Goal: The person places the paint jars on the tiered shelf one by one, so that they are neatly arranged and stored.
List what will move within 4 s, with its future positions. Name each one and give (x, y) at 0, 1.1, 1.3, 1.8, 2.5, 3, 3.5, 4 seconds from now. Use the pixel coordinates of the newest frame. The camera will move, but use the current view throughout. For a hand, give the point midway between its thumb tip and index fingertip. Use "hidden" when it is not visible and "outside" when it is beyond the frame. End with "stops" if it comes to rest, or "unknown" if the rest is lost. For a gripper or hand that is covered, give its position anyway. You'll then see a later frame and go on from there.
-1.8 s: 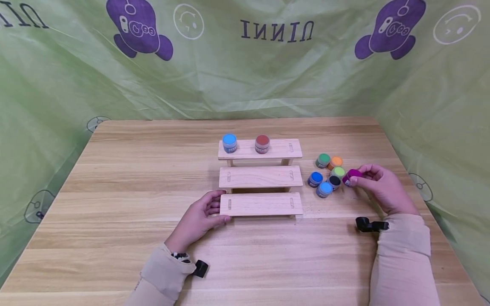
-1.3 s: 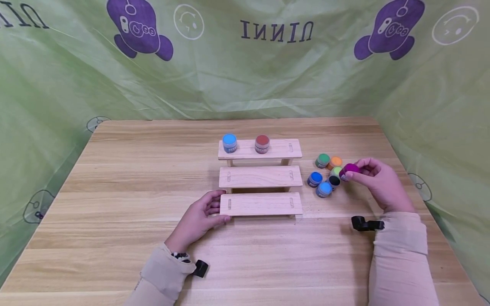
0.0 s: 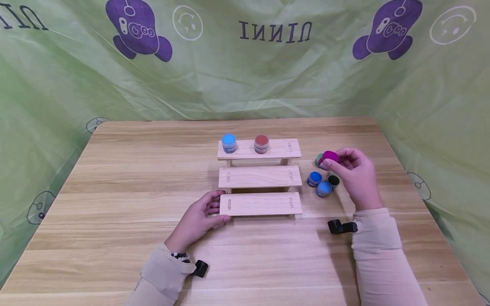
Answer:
magenta paint jar: (328, 160) (308, 152) (306, 152) (302, 150) (296, 146) stops
right hand: (331, 158) (310, 150) (308, 150) (304, 149) (297, 144) (294, 141) stops

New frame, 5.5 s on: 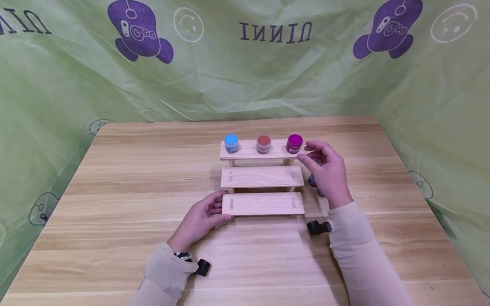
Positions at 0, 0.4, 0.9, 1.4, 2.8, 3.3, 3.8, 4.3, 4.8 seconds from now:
right hand: (303, 148) (315, 150) (332, 149) (340, 149) (338, 155) (338, 157) (340, 155) stops

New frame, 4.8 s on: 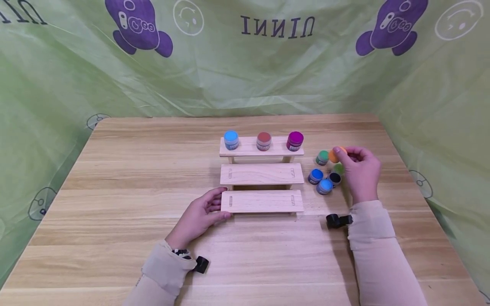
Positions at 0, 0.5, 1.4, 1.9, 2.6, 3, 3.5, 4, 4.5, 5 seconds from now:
orange paint jar: (337, 154) (332, 155) (307, 163) (296, 168) (278, 174) (264, 175) (250, 174) (242, 172) (237, 170) (235, 171)
right hand: (341, 149) (336, 150) (309, 157) (292, 164) (272, 173) (257, 174) (243, 174) (235, 172) (233, 167) (236, 166)

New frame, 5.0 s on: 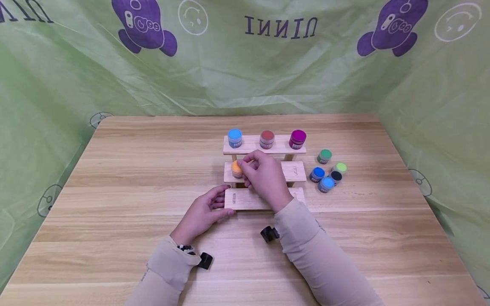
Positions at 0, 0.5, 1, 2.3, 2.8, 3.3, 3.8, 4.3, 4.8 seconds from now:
right hand: (239, 164) (243, 165) (256, 168) (295, 166) (305, 165) (316, 161) (326, 160) (334, 159) (341, 158)

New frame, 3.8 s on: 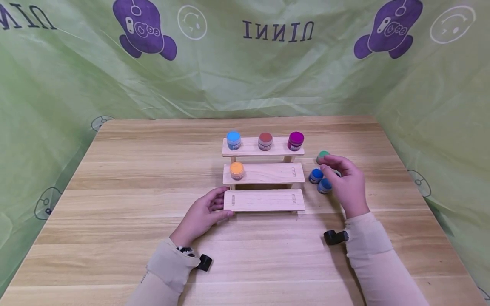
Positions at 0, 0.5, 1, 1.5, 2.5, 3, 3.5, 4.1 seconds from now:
right hand: (324, 161) (332, 160) (339, 159) (344, 159) (345, 164) (343, 167) (343, 166) (344, 163)

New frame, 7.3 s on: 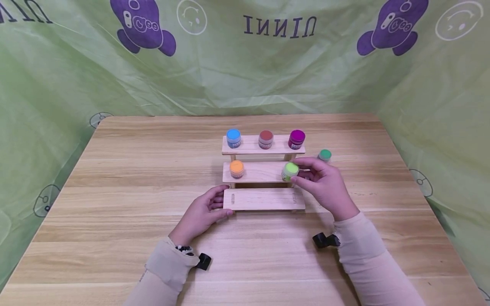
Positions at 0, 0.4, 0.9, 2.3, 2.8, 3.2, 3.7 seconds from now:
lime green paint jar: (290, 172) (283, 172) (276, 171) (268, 170) stops
right hand: (294, 171) (285, 172) (277, 172) (277, 170) (291, 168) (306, 164) (319, 163)

